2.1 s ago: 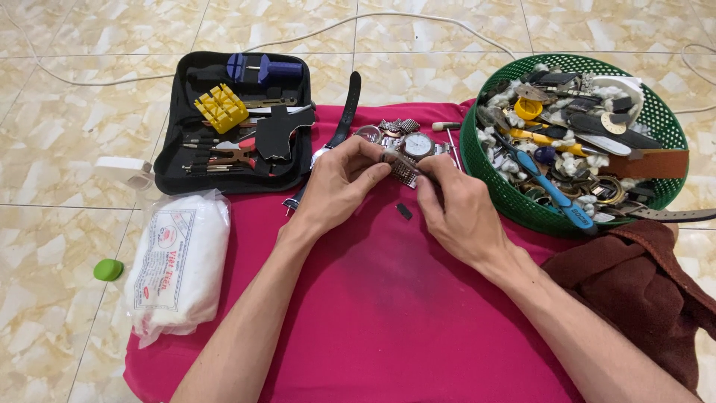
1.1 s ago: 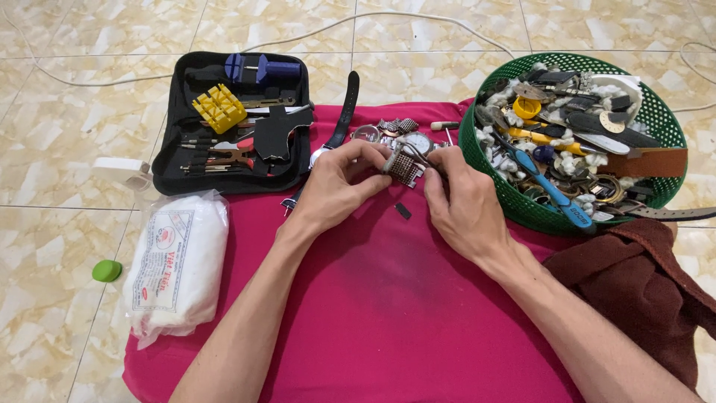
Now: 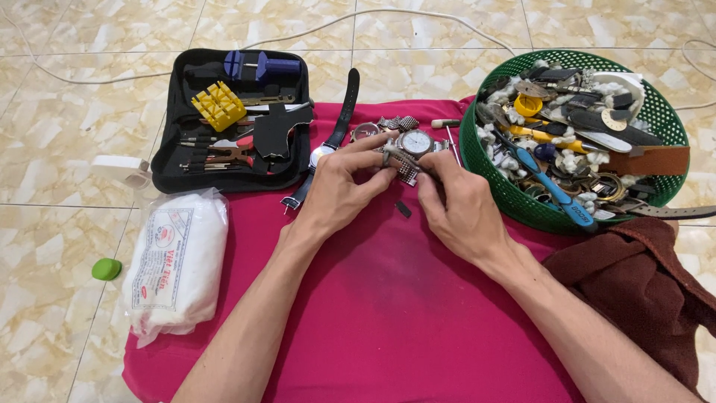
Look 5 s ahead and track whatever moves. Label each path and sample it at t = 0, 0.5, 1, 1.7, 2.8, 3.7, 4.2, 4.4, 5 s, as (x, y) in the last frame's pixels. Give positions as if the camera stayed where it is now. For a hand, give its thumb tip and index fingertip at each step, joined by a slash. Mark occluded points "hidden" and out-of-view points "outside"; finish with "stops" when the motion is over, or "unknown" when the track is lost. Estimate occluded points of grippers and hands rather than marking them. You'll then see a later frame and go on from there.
left hand: (394, 171)/(400, 163) (397, 168)/(404, 162) (397, 169)/(404, 159) (391, 169)/(397, 158) (397, 183)/(392, 178) (395, 171)/(400, 162) (391, 168)/(392, 157) stops

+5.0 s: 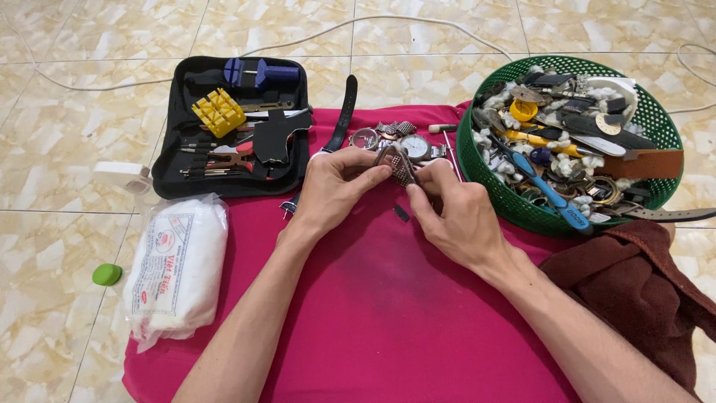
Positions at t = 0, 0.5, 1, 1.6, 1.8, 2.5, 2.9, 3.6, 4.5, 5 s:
small metal watch case: (387, 158) (365, 136) (347, 131) (351, 137) (349, 135) (353, 137) (355, 139) (363, 142) (409, 170) (410, 177)
small metal scissors: (412, 174) (426, 160) (426, 158) (421, 160) (419, 160) (421, 160) (421, 162) (444, 151) stops
small black sandpaper piece: (401, 213) (401, 213) (401, 213) (401, 213) (401, 213) (401, 213) (401, 213) (396, 208) (417, 166) hidden
left hand: (392, 172)/(391, 161) (361, 139)/(361, 138) (335, 130)/(349, 144) (347, 132)/(354, 141) (346, 130)/(355, 140) (349, 131)/(358, 140) (351, 134)/(360, 141) (360, 139)/(368, 143) (410, 190)/(407, 183) (415, 202)/(400, 181)
right hand: (412, 186)/(415, 180) (432, 168)/(430, 163) (421, 178)/(415, 174) (427, 164)/(431, 161) (423, 169)/(428, 163) (425, 167)/(424, 160) (423, 172)/(421, 167) (395, 210)/(399, 200) (423, 168)/(417, 169) (422, 166)/(419, 173)

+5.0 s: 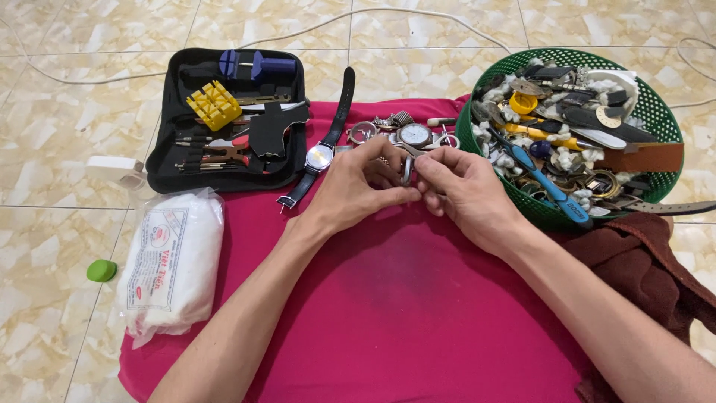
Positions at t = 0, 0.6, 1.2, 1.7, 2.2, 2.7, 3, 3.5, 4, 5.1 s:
small metal watch case: (407, 171) (405, 172) (389, 171) (389, 170) (396, 167) (396, 168) stops
left hand: (412, 196)/(397, 175) (409, 201)/(409, 156) (396, 201)/(396, 155) (394, 199)/(395, 158) (402, 190)/(403, 153) (402, 195)/(402, 155) (404, 199)/(406, 156) (396, 195)/(401, 155) stops
right hand: (419, 159)/(416, 167) (414, 167)/(413, 180) (394, 166)/(399, 180) (396, 161)/(399, 172) (401, 156)/(405, 167) (404, 154)/(408, 167) (396, 166)/(403, 178) (400, 162)/(405, 172) (396, 168)/(403, 180) (400, 163)/(407, 178)

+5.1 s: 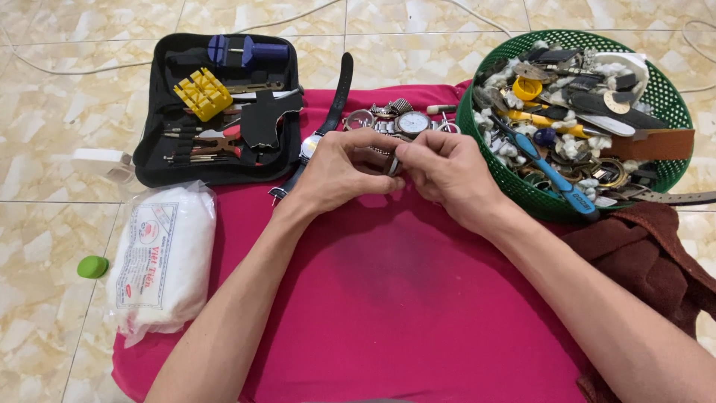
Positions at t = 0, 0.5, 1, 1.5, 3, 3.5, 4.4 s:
right hand: (399, 153)/(406, 168) (396, 160)/(403, 171) (393, 166)/(403, 178) (393, 165)/(404, 177) (396, 164)/(403, 175) (395, 168)/(403, 177) (400, 156)/(405, 169)

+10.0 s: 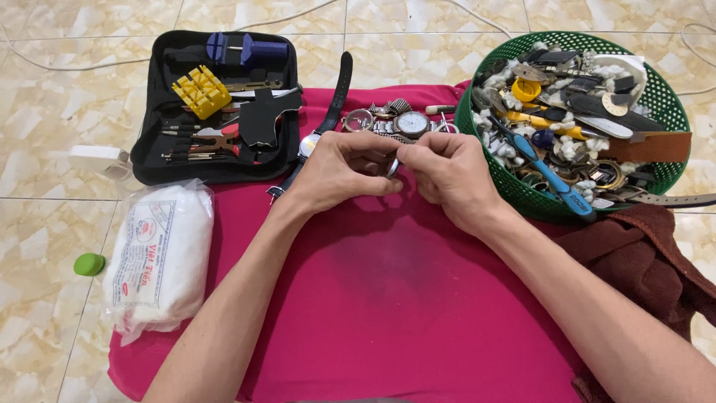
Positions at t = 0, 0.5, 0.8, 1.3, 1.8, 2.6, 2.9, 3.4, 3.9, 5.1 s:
right hand: (398, 157)/(406, 170) (399, 160)/(404, 170) (401, 154)/(407, 165) (399, 153)/(404, 168) (397, 159)/(402, 170) (397, 158)/(403, 171) (395, 161)/(401, 172) (396, 166)/(400, 176) (391, 173)/(400, 182) (399, 159)/(409, 172)

